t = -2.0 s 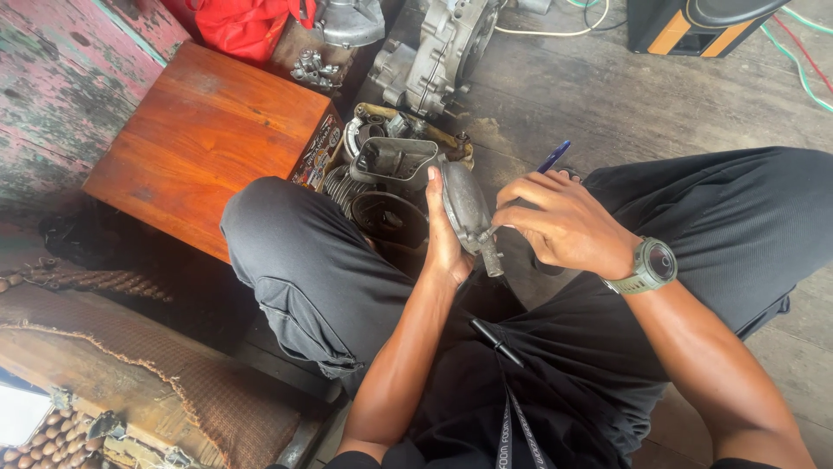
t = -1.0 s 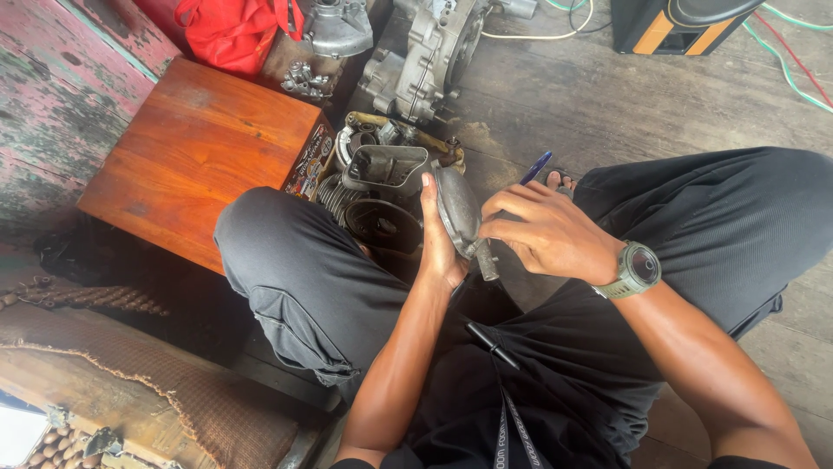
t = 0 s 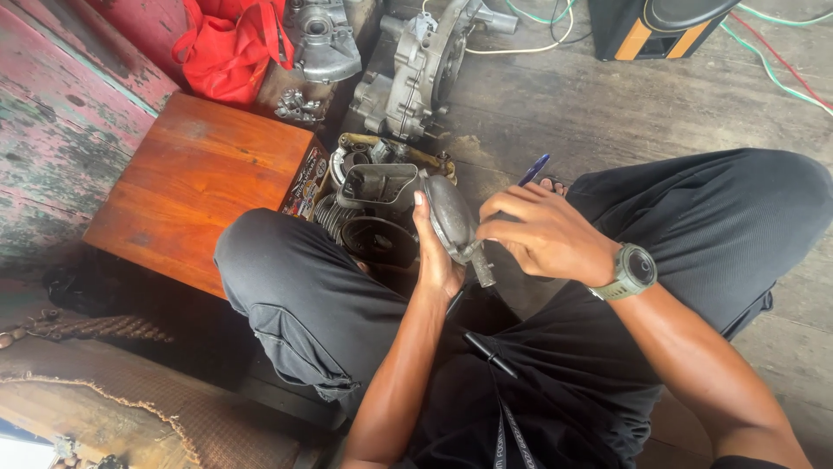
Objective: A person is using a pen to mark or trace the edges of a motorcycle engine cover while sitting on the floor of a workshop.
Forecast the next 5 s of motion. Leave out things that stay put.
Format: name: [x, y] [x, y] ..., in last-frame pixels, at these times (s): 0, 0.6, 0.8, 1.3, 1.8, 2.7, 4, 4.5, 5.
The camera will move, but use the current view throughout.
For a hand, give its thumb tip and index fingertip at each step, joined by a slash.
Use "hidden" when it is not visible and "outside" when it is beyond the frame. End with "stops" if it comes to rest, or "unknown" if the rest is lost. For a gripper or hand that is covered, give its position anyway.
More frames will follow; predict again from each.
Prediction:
round gray metal engine cover: [450, 219] [452, 215] [454, 217] [452, 217] [454, 219] [454, 224] [470, 223] stops
left hand: [407, 187]/[454, 196] [412, 186]/[459, 194] [416, 187]/[459, 193] [420, 188]/[438, 194] [413, 193]/[467, 198] [412, 195]/[475, 215] [441, 202]/[465, 202] [441, 200]/[472, 203] [446, 208]/[478, 218]
right hand: [496, 225]/[487, 235] [506, 218]/[490, 230] [496, 233]/[479, 246] [504, 218]/[490, 230] [498, 229]/[482, 246] [500, 248]/[479, 251] [496, 226]/[472, 242] [499, 211]/[476, 229] [496, 228]/[488, 244]

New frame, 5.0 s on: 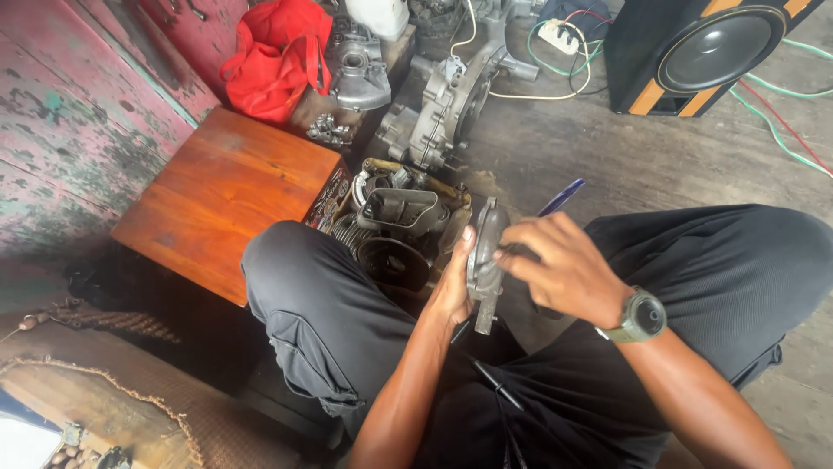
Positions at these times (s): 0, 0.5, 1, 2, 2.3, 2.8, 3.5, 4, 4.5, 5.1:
round gray metal engine cover: [488, 251] [489, 261] [491, 264] [483, 259] [491, 259] [486, 258] [481, 256] [476, 211] [451, 176] [455, 191]
blue pen-like brush tool: [534, 223] [534, 227] [546, 217] [532, 225] [542, 222] [536, 240] [537, 255] [606, 197] [533, 194] [522, 214]
left hand: [469, 229]/[497, 242] [477, 236]/[498, 251] [487, 235]/[498, 247] [475, 233]/[493, 244] [479, 232]/[501, 246] [471, 233]/[499, 248] [470, 233]/[486, 249] [451, 193]/[474, 186] [400, 156]/[463, 163] [417, 170]/[470, 177]
right hand: [520, 250]/[510, 266] [509, 265]/[502, 273] [525, 257]/[521, 261] [516, 285]/[502, 266] [523, 259]/[510, 259] [520, 261]/[507, 269] [511, 266]/[507, 276] [584, 209]/[578, 202] [510, 207]/[502, 196] [499, 222]/[474, 217]

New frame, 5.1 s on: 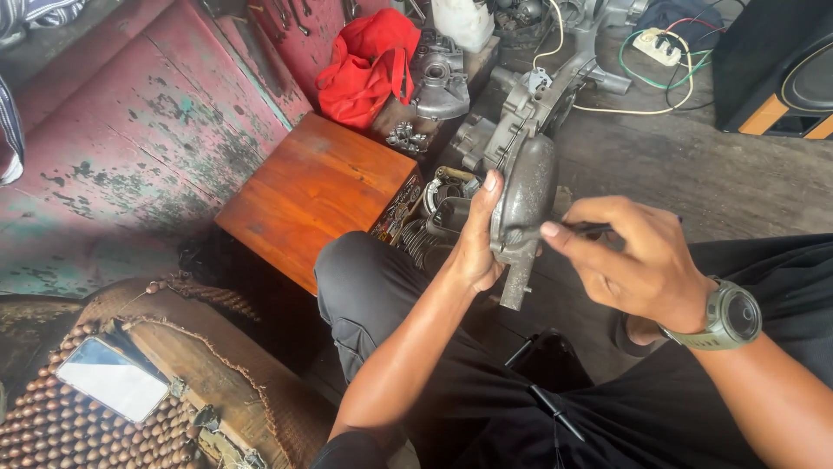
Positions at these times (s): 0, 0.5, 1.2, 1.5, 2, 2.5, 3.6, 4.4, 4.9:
blue pen-like brush tool: [599, 228] [604, 221] [590, 229] [605, 213] [599, 226] [598, 209] [585, 209] [579, 209] [590, 203]
left hand: [489, 178]/[542, 186] [510, 183]/[542, 171] [496, 173]/[531, 163] [499, 179]/[532, 170] [492, 171]/[522, 162] [489, 170]/[509, 160] [493, 171]/[524, 170] [499, 173]/[521, 168] [495, 170]/[511, 167]
right hand: [572, 234]/[546, 229] [583, 223]/[561, 221] [576, 236]/[544, 225] [593, 225]/[570, 212] [580, 245]/[555, 232] [586, 228]/[553, 225] [562, 235]/[555, 234] [558, 239]/[552, 237] [570, 233]/[553, 231]

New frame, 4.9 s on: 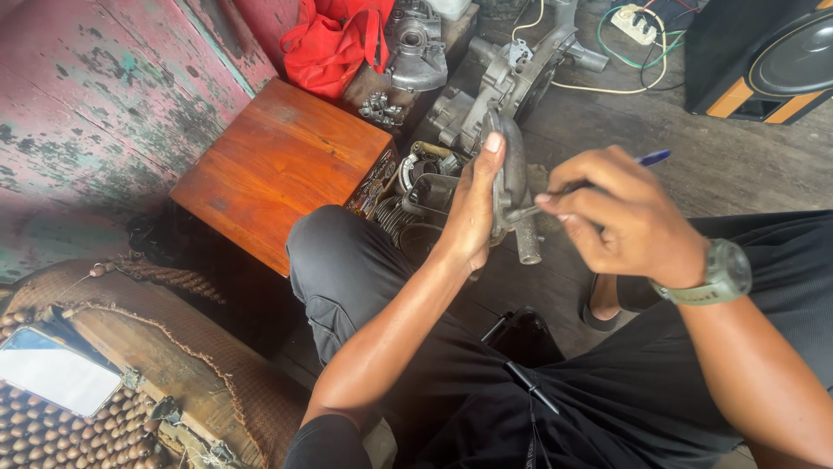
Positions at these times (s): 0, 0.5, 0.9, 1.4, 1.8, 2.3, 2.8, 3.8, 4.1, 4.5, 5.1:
round gray metal engine cover: [512, 176] [501, 168] [485, 153] [486, 152] [484, 150] [496, 154] [497, 162] [506, 166] [499, 167] [500, 167] [492, 170]
blue pen-like brush tool: [588, 185] [601, 173] [604, 177] [585, 193] [596, 184] [577, 215] [576, 220] [568, 226] [572, 216] [609, 178] [611, 170]
left hand: [494, 147]/[503, 148] [484, 145]/[487, 153] [511, 152]/[446, 140] [515, 152]/[445, 139] [515, 154]/[444, 130] [500, 161]/[466, 117] [478, 184]/[483, 106] [467, 179]/[517, 140] [446, 171]/[510, 121] [432, 159]/[502, 117] [420, 149]/[511, 124]
right hand: [566, 215]/[550, 213] [575, 200]/[561, 200] [578, 203]/[566, 201] [559, 225]/[549, 224] [571, 212]/[565, 211] [558, 246]/[560, 243] [550, 248]/[564, 255] [535, 253]/[551, 259] [540, 238]/[556, 245] [572, 186]/[589, 185] [583, 187]/[586, 184]

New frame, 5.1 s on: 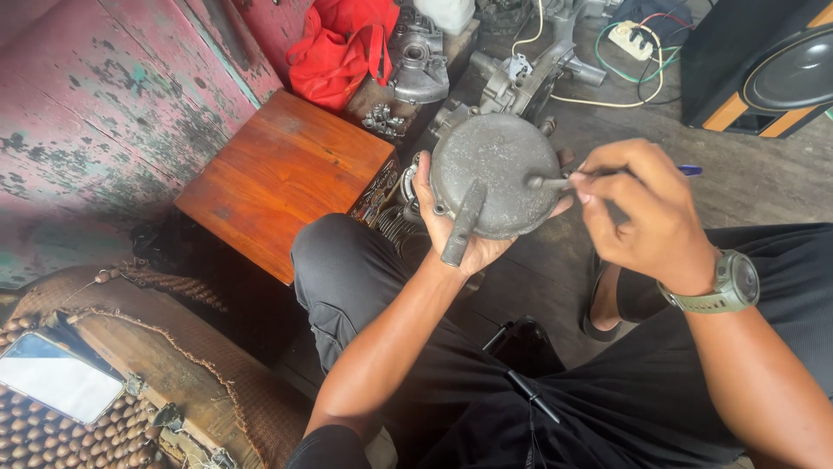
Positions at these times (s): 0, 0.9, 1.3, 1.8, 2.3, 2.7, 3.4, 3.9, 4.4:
round gray metal engine cover: [495, 176] [477, 170] [478, 172] [499, 197] stops
blue pen-like brush tool: [612, 177] [584, 198] [571, 196] [576, 188] [579, 190] [567, 198] [595, 182] [605, 177] [573, 196]
left hand: [424, 155]/[513, 131] [407, 156]/[491, 116] [410, 159]/[491, 128] [442, 152]/[521, 174] [452, 155]/[525, 185] [449, 152]/[520, 182] [447, 155]/[521, 182] [446, 154]/[522, 179] [443, 157]/[525, 174]
right hand: [584, 194]/[587, 191] [554, 215]/[564, 227] [539, 212]/[549, 223] [549, 210]/[557, 218] [551, 213]/[562, 217] [537, 222]/[542, 222] [564, 206]/[573, 208] [579, 200]/[581, 198] [544, 221]/[544, 219]

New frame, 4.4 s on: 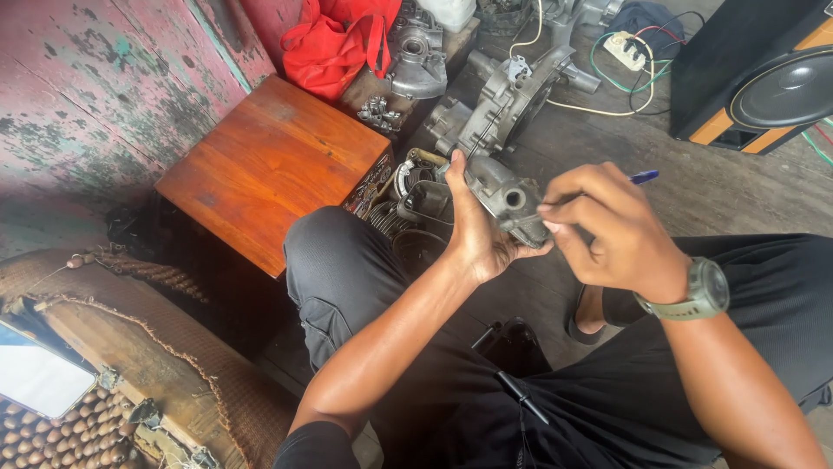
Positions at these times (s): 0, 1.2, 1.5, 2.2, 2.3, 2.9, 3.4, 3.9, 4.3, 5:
round gray metal engine cover: [508, 199] [489, 186] [494, 183] [496, 182] [494, 178] [490, 182] [472, 174] [468, 176] [484, 174] [475, 170]
blue pen-like brush tool: [581, 201] [604, 178] [608, 177] [625, 176] [599, 192] [569, 202] [566, 211] [560, 214] [580, 202] [585, 215]
left hand: [450, 154]/[529, 176] [427, 146]/[481, 162] [434, 145]/[478, 163] [439, 138]/[464, 170] [440, 138]/[468, 168] [435, 159]/[465, 163] [406, 170]/[448, 152] [412, 178]/[460, 146] [410, 149]/[489, 139] [398, 155]/[484, 115]
right hand: [550, 224]/[551, 222] [578, 183]/[582, 189] [579, 182]/[583, 188] [595, 179]/[602, 185] [564, 200]/[573, 202] [546, 201]/[555, 207] [551, 210]/[561, 219] [559, 211]/[560, 214] [575, 199]/[568, 197] [557, 215]/[560, 225]

